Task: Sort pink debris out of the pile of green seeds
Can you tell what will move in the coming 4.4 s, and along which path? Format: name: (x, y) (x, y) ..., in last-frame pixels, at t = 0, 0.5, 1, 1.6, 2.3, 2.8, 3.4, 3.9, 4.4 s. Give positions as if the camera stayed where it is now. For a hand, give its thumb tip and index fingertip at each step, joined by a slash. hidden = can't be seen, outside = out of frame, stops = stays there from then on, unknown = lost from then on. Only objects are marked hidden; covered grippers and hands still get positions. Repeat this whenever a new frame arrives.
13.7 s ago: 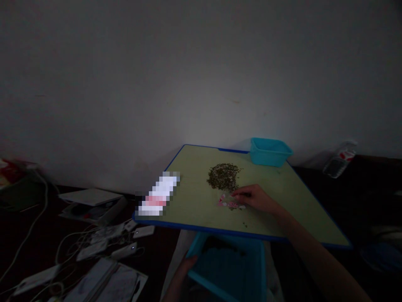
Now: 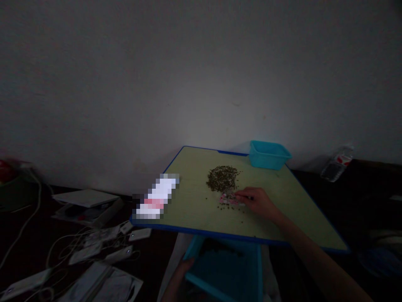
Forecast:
clear plastic scraper with pink pattern: (230, 199) (230, 202) (229, 202) (229, 204) (231, 201) (251, 202) (246, 212) (261, 209) (258, 207)
left hand: (192, 255)/(200, 259) (193, 256)/(201, 259) (194, 256)/(202, 257) (196, 251)/(203, 254) (195, 254)/(204, 256) (197, 257)/(204, 246) (198, 255)/(201, 262) unknown
right hand: (237, 197)/(233, 196) (237, 200)/(232, 200) (237, 200)/(232, 200) (238, 202)/(233, 201) (239, 198)/(234, 199) (260, 200)/(255, 199) (258, 212)/(251, 211) (274, 213)/(267, 209) (274, 212)/(267, 207)

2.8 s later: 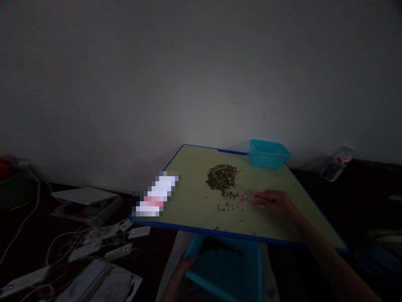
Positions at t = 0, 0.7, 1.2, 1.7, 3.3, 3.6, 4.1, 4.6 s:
clear plastic scraper with pink pattern: (250, 200) (245, 211) (260, 208) (258, 206) (236, 216) (249, 213) (250, 209) (247, 208)
left hand: (196, 254)/(204, 244) (197, 252)/(200, 259) unknown
right hand: (260, 199)/(255, 198) (258, 211)/(251, 210) (273, 211)/(267, 208) (273, 211)/(266, 206) (250, 221)/(243, 217) (261, 217)/(254, 214) (260, 213)/(254, 211) (258, 211)/(251, 209)

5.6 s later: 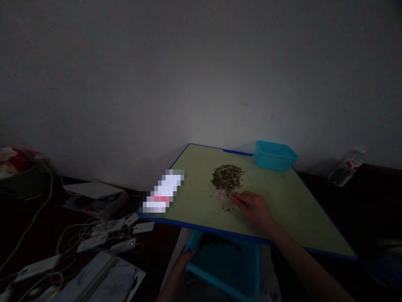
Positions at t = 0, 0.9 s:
clear plastic scraper with pink pattern: (227, 199) (223, 212)
right hand: (235, 199)/(230, 196) (237, 213)/(230, 212)

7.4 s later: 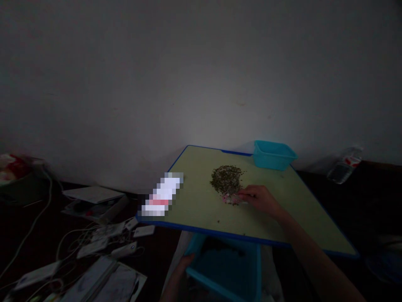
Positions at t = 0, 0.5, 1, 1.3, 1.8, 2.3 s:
clear plastic scraper with pink pattern: (234, 198) (233, 211) (231, 225) stops
right hand: (240, 196)/(236, 196) (244, 210)/(238, 208) (245, 224)/(237, 222) (246, 227)/(238, 224) (244, 228)/(237, 226) (243, 223)/(239, 228)

